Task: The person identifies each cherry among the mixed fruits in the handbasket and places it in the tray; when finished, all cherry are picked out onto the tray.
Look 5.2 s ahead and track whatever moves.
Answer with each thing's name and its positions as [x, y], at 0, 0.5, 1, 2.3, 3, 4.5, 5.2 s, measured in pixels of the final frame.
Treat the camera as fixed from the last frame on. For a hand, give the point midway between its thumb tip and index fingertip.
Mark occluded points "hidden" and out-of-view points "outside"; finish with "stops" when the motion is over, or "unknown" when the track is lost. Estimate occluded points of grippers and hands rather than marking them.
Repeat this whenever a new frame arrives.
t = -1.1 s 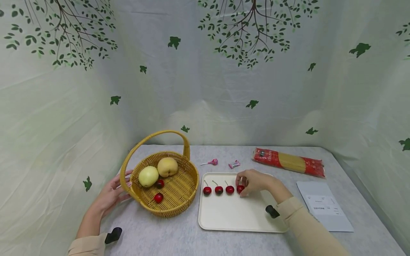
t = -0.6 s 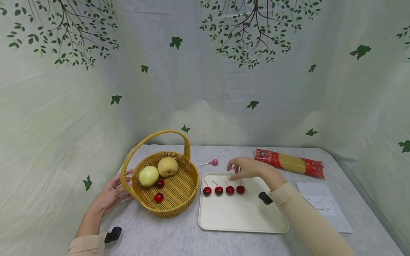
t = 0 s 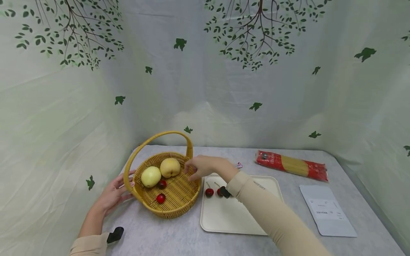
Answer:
red cherry: [161, 198] [161, 198] [161, 198] [160, 195] [171, 184] [206, 168] [232, 166]
right hand: [182, 178] [159, 187] [152, 194] [154, 197] [166, 187] [201, 171] [223, 169]

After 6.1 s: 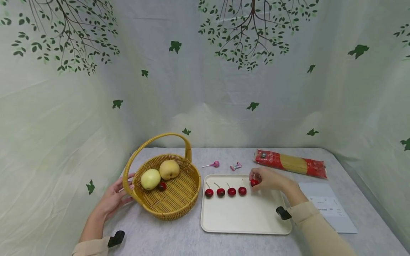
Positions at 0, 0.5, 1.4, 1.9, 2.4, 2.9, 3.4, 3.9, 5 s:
right hand: [244, 186] [244, 193] [245, 190] [247, 191] [246, 189] [223, 176] [192, 175] [169, 179] [155, 192]

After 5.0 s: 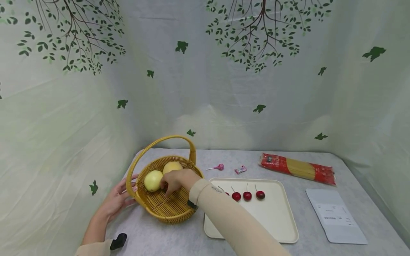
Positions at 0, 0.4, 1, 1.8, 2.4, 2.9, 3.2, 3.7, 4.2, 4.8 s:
red cherry: hidden hidden hidden [176, 181] [191, 179] [213, 173] [227, 174] [255, 177] [273, 188] [274, 196]
right hand: [159, 194] [160, 194] [164, 194] [170, 188] [184, 182] [206, 177] [220, 177] [247, 180] [265, 191] [265, 196]

